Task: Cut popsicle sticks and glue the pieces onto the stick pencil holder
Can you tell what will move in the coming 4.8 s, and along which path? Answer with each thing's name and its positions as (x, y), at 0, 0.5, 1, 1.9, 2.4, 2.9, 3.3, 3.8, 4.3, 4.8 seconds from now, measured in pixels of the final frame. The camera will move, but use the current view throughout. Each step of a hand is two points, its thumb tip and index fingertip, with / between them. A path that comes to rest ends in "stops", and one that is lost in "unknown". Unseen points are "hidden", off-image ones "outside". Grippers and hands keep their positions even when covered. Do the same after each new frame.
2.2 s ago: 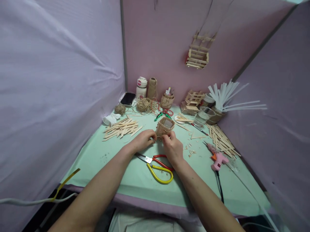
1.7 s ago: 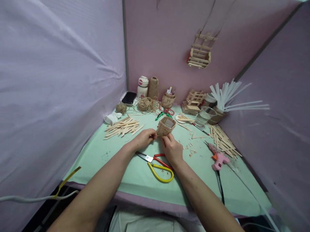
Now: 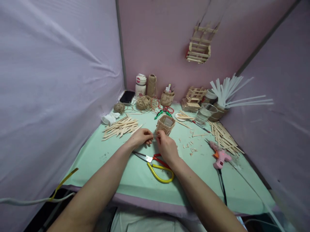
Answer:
right hand: (159, 137)/(157, 134) (156, 136)/(154, 136) (155, 135)/(155, 135) (159, 141)/(157, 137) (158, 139)/(157, 143) (158, 136)/(156, 136) (157, 134)/(157, 132) (158, 136)/(159, 138) (159, 137)/(158, 137) (163, 140)/(160, 138)

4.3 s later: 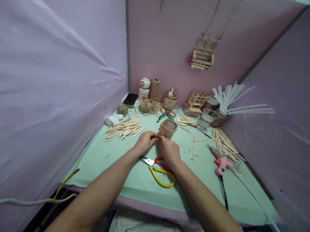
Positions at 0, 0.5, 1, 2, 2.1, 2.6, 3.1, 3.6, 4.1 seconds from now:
square popsicle-stick pencil holder: (168, 129) (168, 129) (168, 129) (168, 129) (168, 129) (167, 129) (171, 127) (176, 128) (179, 133)
left hand: (157, 139)/(159, 139) (158, 139)/(159, 140) (158, 137)/(159, 141) (155, 134)/(158, 131) (155, 134)/(158, 131) (159, 136)/(163, 129) unknown
right hand: (161, 140)/(160, 140) (165, 143)/(163, 141) (160, 143)/(160, 140) (162, 141)/(163, 143) (163, 140)/(164, 143) (167, 140)/(166, 141) (173, 137)/(171, 137) (182, 134)/(180, 136) (186, 133)/(185, 132)

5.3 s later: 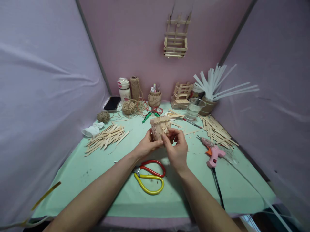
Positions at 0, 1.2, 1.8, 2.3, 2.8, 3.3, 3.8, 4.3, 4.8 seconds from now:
square popsicle-stick pencil holder: (161, 129) (156, 130) (156, 130) (152, 128) (149, 127) (149, 128) (151, 129) (152, 129) (153, 131)
left hand: (164, 141)/(159, 129) (155, 130)/(159, 127) (155, 130)/(159, 127) (154, 130)/(151, 126) (152, 129)/(146, 127) (151, 129)/(147, 126) (152, 130)/(151, 126) (154, 131)/(152, 126) (155, 132)/(156, 127)
right hand: (165, 135)/(169, 131) (162, 135)/(168, 129) (166, 135)/(171, 129) (157, 139)/(163, 139) (154, 141)/(155, 137) (160, 139)/(159, 141) (161, 142)/(157, 144) (161, 141)/(159, 132) (161, 139)/(157, 136)

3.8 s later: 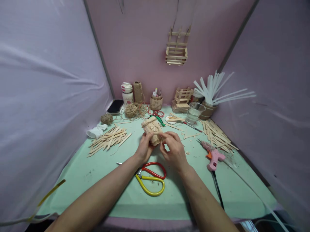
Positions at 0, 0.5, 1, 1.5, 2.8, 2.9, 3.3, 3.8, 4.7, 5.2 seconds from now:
square popsicle-stick pencil holder: (153, 131) (154, 131) (155, 133) (158, 135) (159, 136) (159, 136) (159, 137) (158, 134) stops
left hand: (154, 132)/(153, 128) (156, 133)/(154, 128) (157, 134)/(157, 129) (160, 136)/(159, 132) (161, 138)/(160, 134) (161, 138)/(160, 134) (161, 138)/(159, 134) (159, 135)/(157, 132) (157, 133)/(157, 132) (157, 133)/(157, 132)
right hand: (163, 144)/(159, 145) (162, 143)/(161, 134) (163, 141)/(159, 138) (163, 140)/(162, 140) (164, 145)/(164, 147) (164, 144)/(164, 146) (162, 143)/(162, 146) (166, 141)/(164, 137) (166, 142)/(163, 138) (165, 144)/(160, 139)

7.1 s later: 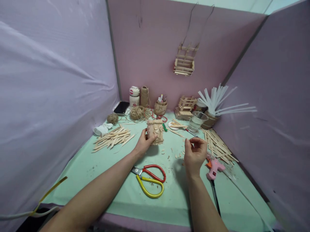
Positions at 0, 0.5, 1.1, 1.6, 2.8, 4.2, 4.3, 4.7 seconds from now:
left hand: (157, 134)/(152, 129) (156, 132)/(152, 129) (156, 134)/(153, 129) (156, 135)/(154, 130) (149, 130)/(143, 117) (177, 147)/(177, 147) (176, 147)/(175, 147) (175, 147)/(173, 147)
right hand: (187, 139)/(193, 140) (182, 140)/(185, 140) (167, 145)/(166, 144) (170, 144)/(168, 144) (209, 150)/(207, 151) (209, 145)/(206, 146) (200, 146)/(197, 147) (188, 150)/(186, 152)

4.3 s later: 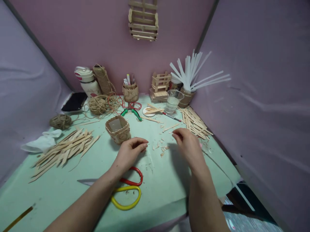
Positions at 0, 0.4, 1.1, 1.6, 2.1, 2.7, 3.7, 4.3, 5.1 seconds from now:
pink hot glue gun: (201, 145) (201, 145) (201, 145) (201, 145) (201, 145) (201, 145) (193, 146) (183, 153) (172, 158)
small cut popsicle-stick piece: hidden hidden (145, 145) (145, 144) (146, 150) (156, 157) (152, 151) (150, 150) (148, 150)
left hand: (148, 144)/(148, 143) (147, 144)/(145, 143) (147, 143)/(142, 140) (147, 145)/(142, 140) (148, 144)/(142, 141) (158, 157)/(155, 155) (153, 149)/(151, 148) (151, 146)/(148, 147) (150, 148)/(148, 149)
right hand: (176, 134)/(173, 136) (165, 139)/(162, 142) (146, 143)/(147, 144) (145, 143)/(147, 144) (154, 138)/(153, 141) (158, 155)/(157, 158) (188, 150)/(193, 160) (180, 153)/(178, 155) (173, 155)/(170, 163)

